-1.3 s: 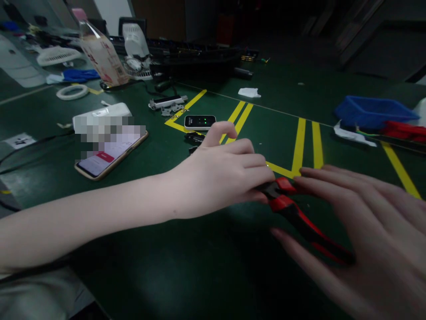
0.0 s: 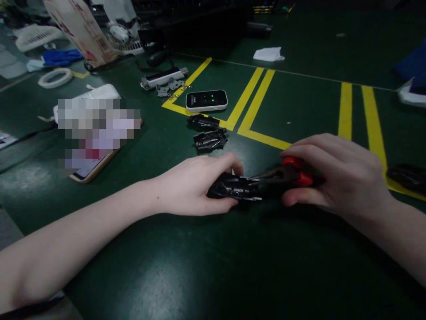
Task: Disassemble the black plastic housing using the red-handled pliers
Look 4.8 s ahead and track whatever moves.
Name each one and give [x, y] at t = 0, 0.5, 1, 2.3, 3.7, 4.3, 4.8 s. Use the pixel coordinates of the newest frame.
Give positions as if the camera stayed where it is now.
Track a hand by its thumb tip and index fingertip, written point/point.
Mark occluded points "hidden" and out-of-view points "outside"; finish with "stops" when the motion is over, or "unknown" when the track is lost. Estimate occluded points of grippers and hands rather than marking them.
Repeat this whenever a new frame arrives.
red-handled needle-nose pliers: [293, 173] [287, 177] [281, 180] [283, 183] [286, 193] [288, 192] [291, 194]
black plastic housing: [234, 188] [233, 198] [230, 198] [234, 192] [231, 196] stops
left hand: [237, 202]/[240, 178] [240, 210]/[243, 186] [247, 216]/[248, 191] [252, 214]/[245, 185] [249, 210]/[226, 192] [252, 213]/[223, 195] [254, 219]/[229, 196]
right hand: [276, 196]/[282, 159] [287, 193]/[278, 169] [283, 182]/[278, 175] [283, 173]/[281, 178] [277, 188]/[281, 190] [275, 190]/[281, 192] [278, 192]/[282, 194]

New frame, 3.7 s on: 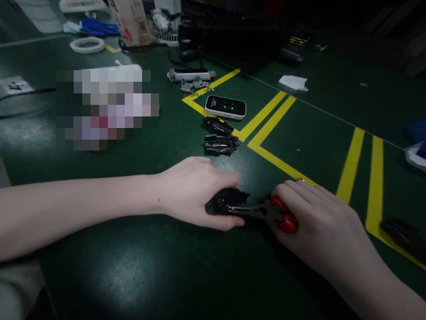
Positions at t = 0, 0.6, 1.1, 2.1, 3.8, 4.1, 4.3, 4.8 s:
red-handled needle-nose pliers: [281, 215] [283, 215] [286, 217] [291, 217] [279, 195] [290, 204] [319, 209] [326, 225]
black plastic housing: [228, 203] [228, 202] [230, 203] [231, 202] hidden hidden [264, 203] [263, 234]
left hand: [242, 221]/[224, 198] [245, 224]/[219, 199] [246, 230]/[226, 202] [244, 225]/[234, 203] unknown
right hand: [273, 208]/[276, 211] [271, 209]/[276, 213] [273, 212]/[277, 215] [280, 212]/[287, 220] [266, 191]/[270, 180] [284, 199]/[292, 196] [321, 208]/[318, 205] [325, 219]/[330, 223]

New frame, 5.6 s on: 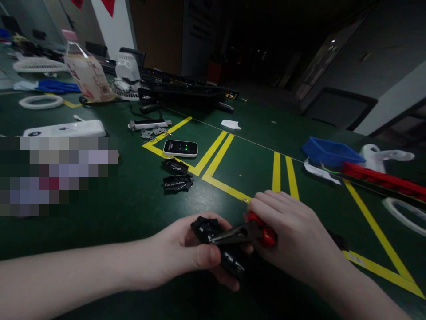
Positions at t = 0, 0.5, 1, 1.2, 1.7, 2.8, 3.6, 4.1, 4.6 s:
red-handled needle-nose pliers: [260, 230] [260, 223] [256, 227] [254, 226] [250, 229] [255, 226] [258, 228] stops
black plastic housing: [218, 246] [215, 242] [218, 241] [216, 239] [211, 241] [210, 239] [212, 245] stops
left hand: [223, 252]/[235, 241] [221, 282]/[226, 218] [221, 281]/[220, 197] [229, 303]/[220, 197] [226, 287]/[225, 213] [226, 287]/[227, 215] [223, 304]/[229, 224] [216, 309]/[229, 220] outside/[229, 223]
right hand: [253, 222]/[256, 227] [252, 217]/[253, 219] [252, 220]/[252, 224] [252, 222]/[251, 224] [249, 220]/[248, 226] [248, 217]/[248, 215] [248, 215]/[252, 219] stops

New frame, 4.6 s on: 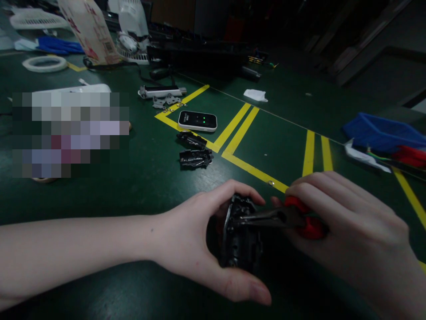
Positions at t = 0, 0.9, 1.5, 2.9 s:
red-handled needle-nose pliers: [304, 219] [303, 219] [302, 212] [320, 221]
black plastic housing: [242, 234] [242, 237] [241, 228] [219, 210]
left hand: [253, 314]/[266, 209] [256, 319]/[269, 209] [253, 298]/[263, 203] [233, 181]/[255, 189]
right hand: [286, 203]/[289, 207] [285, 203]/[288, 207] [285, 200]/[289, 199] [287, 221]/[295, 194]

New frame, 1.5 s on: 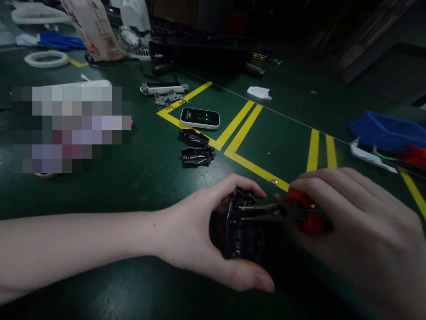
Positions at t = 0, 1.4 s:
red-handled needle-nose pliers: [306, 212] [325, 221]
black plastic housing: [244, 227] [221, 208]
left hand: [256, 297]/[267, 202] [236, 179]/[258, 188]
right hand: [289, 199]/[293, 198] [291, 220]/[300, 193]

